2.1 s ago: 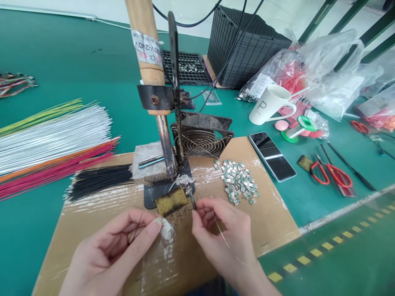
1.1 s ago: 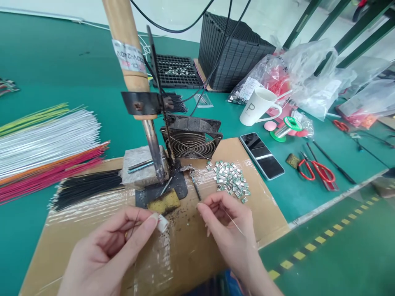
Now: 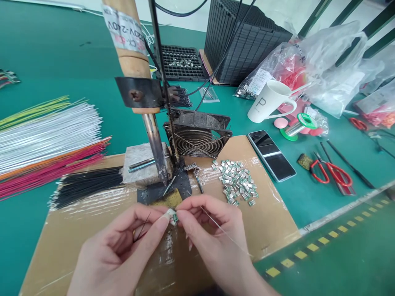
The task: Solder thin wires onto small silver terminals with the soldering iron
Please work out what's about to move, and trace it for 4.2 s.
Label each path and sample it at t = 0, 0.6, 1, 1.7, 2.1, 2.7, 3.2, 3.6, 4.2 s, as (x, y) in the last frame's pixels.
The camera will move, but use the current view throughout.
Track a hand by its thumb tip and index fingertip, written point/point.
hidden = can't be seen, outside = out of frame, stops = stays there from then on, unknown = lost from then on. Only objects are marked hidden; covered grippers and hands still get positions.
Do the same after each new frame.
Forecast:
small terminal board with thin wires: (173, 218) (173, 209) (172, 198) (168, 188) stops
strand of solder wire: (221, 229) (216, 229) (203, 228) (202, 218) stops
left hand: (168, 220)/(164, 222) (166, 210)/(159, 211) (167, 202)/(159, 204) (158, 197)/(150, 197) stops
right hand: (178, 217)/(174, 219) (202, 209)/(198, 212) (189, 215)/(189, 226) (185, 207)/(185, 216) stops

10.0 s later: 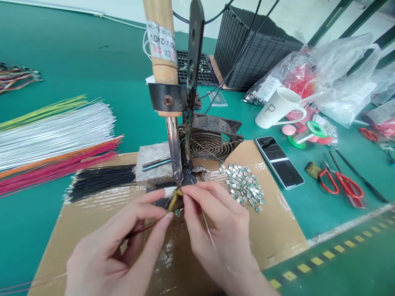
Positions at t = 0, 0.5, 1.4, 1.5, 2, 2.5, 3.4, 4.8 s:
small terminal board with thin wires: (177, 214) (172, 207) (180, 199) (179, 199) (179, 191) (179, 188) stops
strand of solder wire: (207, 229) (215, 224) (216, 234) (215, 232) (214, 227) (213, 221) stops
dirty yellow sponge: (175, 199) (181, 201) (184, 199) stops
left hand: (163, 221)/(158, 221) (156, 216)/(148, 210) (170, 205)/(164, 204) (169, 203)/(164, 202) (171, 197)/(165, 198) (171, 196)/(163, 194) (167, 198)/(161, 194) (169, 195)/(164, 193)
right hand: (190, 199)/(178, 193) (197, 192)/(188, 188) (200, 217)/(202, 227) (199, 217)/(201, 227) (200, 214)/(200, 223) (197, 208)/(199, 216) (197, 207)/(199, 215) (194, 208)/(201, 215)

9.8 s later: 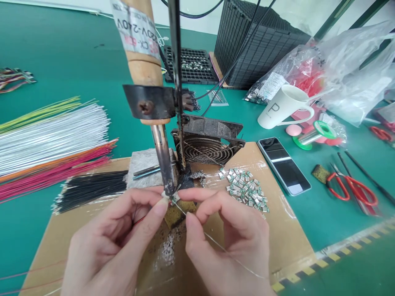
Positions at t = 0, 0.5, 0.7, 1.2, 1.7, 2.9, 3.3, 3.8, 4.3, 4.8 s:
left hand: (162, 211)/(156, 208) (160, 212)/(153, 205) (163, 212)/(156, 204) (165, 209)/(160, 204) (163, 210)/(156, 206) (164, 213)/(164, 211) (165, 198)/(166, 205) (163, 212)/(157, 209) stops

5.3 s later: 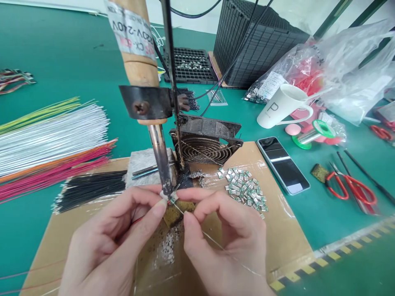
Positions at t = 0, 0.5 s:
left hand: (163, 213)/(155, 207) (163, 205)/(163, 207)

